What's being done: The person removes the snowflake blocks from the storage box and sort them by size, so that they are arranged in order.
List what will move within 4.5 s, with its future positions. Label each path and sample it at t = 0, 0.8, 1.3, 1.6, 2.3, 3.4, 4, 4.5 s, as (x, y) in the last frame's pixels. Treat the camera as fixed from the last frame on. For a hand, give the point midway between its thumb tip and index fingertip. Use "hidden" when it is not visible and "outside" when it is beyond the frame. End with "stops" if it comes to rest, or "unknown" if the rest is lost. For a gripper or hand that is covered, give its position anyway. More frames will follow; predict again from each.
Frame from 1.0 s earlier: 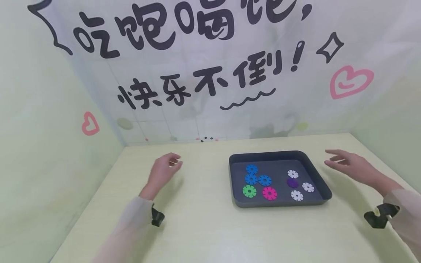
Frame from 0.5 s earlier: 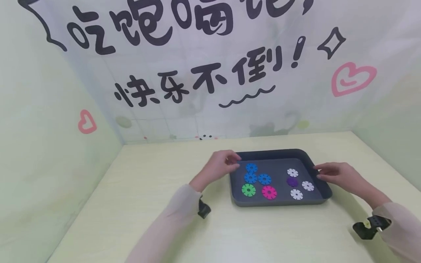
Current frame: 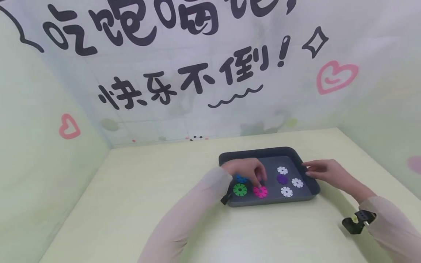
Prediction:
pink snowflake block: (261, 191) (261, 191) (262, 191) (263, 191) (258, 187) (206, 185) stops
left hand: (264, 185) (262, 190) (262, 190) (264, 190) (257, 184) (207, 183) (207, 182) (221, 171)

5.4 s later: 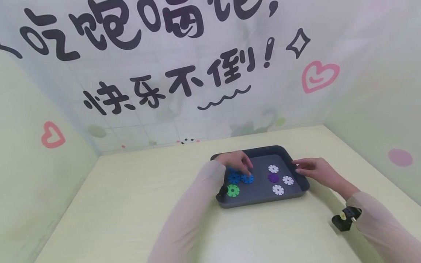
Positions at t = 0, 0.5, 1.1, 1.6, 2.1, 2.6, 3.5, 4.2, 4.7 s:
blue snowflake block: (247, 178) (248, 178) (245, 174) (219, 170) (186, 183) (181, 189) stops
left hand: (252, 173) (250, 178) (246, 173) (221, 168) (187, 181) (182, 187) (186, 183) (225, 180) (238, 187)

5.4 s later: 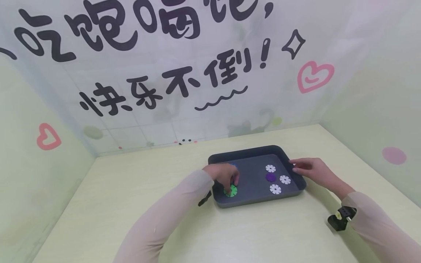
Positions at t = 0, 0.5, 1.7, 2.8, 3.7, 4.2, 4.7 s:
green snowflake block: (231, 191) (230, 191) (225, 189) (163, 191) (164, 194) stops
left hand: (233, 191) (231, 192) (227, 187) (163, 190) (166, 191) (191, 184) (221, 175)

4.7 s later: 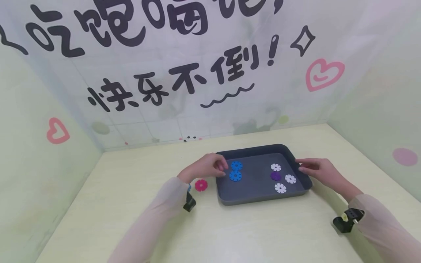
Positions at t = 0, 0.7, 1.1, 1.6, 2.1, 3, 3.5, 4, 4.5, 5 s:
blue snowflake block: (236, 176) (236, 176) (237, 177) (237, 176) (237, 176) (195, 172) (155, 184) (152, 192) (153, 194) hidden
left hand: (227, 173) (236, 174) (235, 174) (236, 177) (236, 174) (195, 170) (153, 182) (151, 191) (152, 188) (197, 172)

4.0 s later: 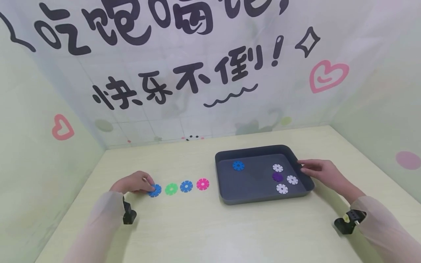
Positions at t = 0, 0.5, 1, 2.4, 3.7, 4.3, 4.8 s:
blue snowflake block: (238, 166) (238, 166) (238, 166) (239, 166) (238, 169) (203, 162) (161, 172)
left hand: (153, 189) (155, 186) (200, 171) (246, 165) (241, 167) (207, 161) (163, 170)

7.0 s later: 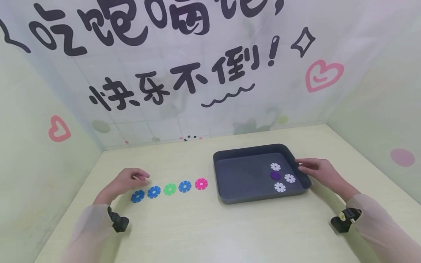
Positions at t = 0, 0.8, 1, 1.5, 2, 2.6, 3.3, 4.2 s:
small white snowflake block: (275, 167) (275, 167) (275, 167) (275, 167) (275, 167) (277, 166) (273, 166) (229, 159)
left hand: (148, 181) (221, 164) (238, 166) (261, 165) (275, 165) (277, 166) (273, 165) (228, 158)

